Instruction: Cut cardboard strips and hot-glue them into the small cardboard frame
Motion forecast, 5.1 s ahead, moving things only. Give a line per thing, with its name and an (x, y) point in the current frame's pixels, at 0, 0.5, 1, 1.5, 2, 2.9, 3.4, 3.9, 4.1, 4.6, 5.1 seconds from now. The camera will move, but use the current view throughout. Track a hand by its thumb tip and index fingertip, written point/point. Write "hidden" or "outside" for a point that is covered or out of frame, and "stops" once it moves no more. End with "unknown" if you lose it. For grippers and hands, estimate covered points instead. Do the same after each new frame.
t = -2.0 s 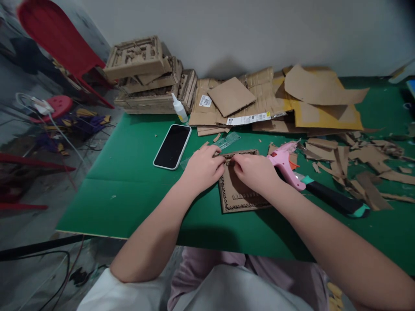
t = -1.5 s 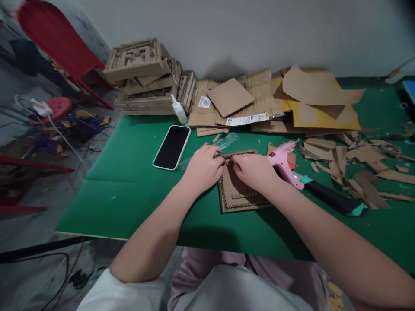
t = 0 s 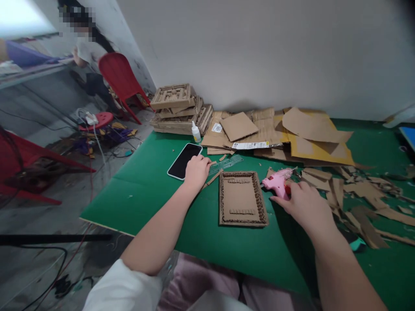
pink hot glue gun: (279, 182) (291, 181) (299, 176) (284, 182) (283, 184) (283, 183) (273, 188) stops
short thin cardboard strip: hidden (213, 163) (220, 162) (230, 165) (232, 164) (229, 164) (231, 173) stops
left hand: (211, 163)/(210, 164) (215, 162)/(215, 163) (221, 164)/(223, 161) (234, 169)/(232, 161) (230, 166)/(230, 163) (228, 166)/(226, 162) (231, 173)/(226, 152) (229, 174)/(229, 154) stops
right hand: (275, 195)/(288, 188) (286, 186)/(284, 183) (298, 175)/(279, 174) (280, 190)/(269, 187) (280, 191)/(268, 190) (281, 190)/(269, 189) (270, 197)/(262, 199) (268, 196)/(262, 200) stops

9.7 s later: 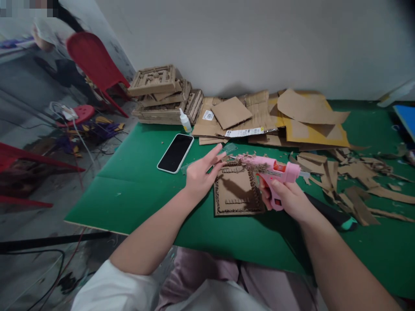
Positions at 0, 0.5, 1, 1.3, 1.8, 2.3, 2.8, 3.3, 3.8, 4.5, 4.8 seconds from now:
pink hot glue gun: (273, 172) (279, 169) (275, 172) (273, 174) (273, 174) (275, 172) (275, 171) (277, 167) (282, 161) (300, 166) (318, 167)
right hand: (268, 180)/(264, 189) (276, 175)/(266, 183) (273, 179)/(263, 188) (272, 180)/(263, 189) (271, 180)/(262, 189) (271, 179)/(263, 188) (272, 178)/(265, 187) (272, 173)/(266, 184) (279, 166)/(266, 172) (312, 171)/(280, 180) (316, 165)/(292, 191)

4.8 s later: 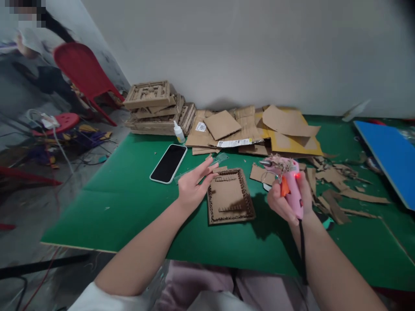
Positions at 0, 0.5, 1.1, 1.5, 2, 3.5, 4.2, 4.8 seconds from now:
pink hot glue gun: (290, 175) (314, 174) (318, 177) (326, 183) hidden (307, 182) stops
left hand: (214, 175)/(212, 159) (214, 175)/(213, 159) (216, 175)/(215, 159) (217, 176)/(215, 159) (216, 176)/(215, 159) (219, 174)/(218, 162) (223, 176)/(217, 171) (223, 177)/(218, 175)
right hand: (296, 172)/(278, 196) (303, 170)/(291, 188) (309, 172)/(306, 186) (322, 177)/(320, 192) unknown

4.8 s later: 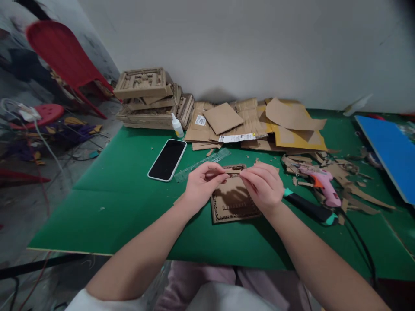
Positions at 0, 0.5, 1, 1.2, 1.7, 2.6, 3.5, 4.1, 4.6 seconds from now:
left hand: (229, 175)/(222, 173) (229, 175)/(221, 171) (227, 174)/(222, 173) (226, 173)/(222, 173) (226, 175)/(224, 175) (224, 175)/(225, 176) (214, 165)/(216, 161) (224, 174)/(227, 171) (227, 178)/(229, 171)

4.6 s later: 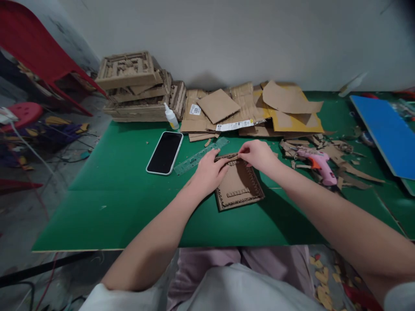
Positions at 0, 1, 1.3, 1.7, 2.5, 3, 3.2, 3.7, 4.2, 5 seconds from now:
left hand: (227, 166)/(228, 160) (229, 167)/(228, 161) (229, 168)/(228, 161) (233, 171)/(231, 159) (222, 160)/(221, 155) (227, 165)/(225, 159) (234, 173)/(233, 159) (237, 174)/(234, 161) (234, 172)/(231, 162) (226, 164)/(227, 158)
right hand: (240, 155)/(240, 158) (247, 161)/(241, 158) (244, 161)/(239, 159) (243, 163)/(237, 159) (242, 163)/(237, 159) (250, 159)/(241, 157) (249, 159)/(242, 158) (244, 162)/(240, 162) (244, 163)/(238, 160) (354, 175)/(348, 170)

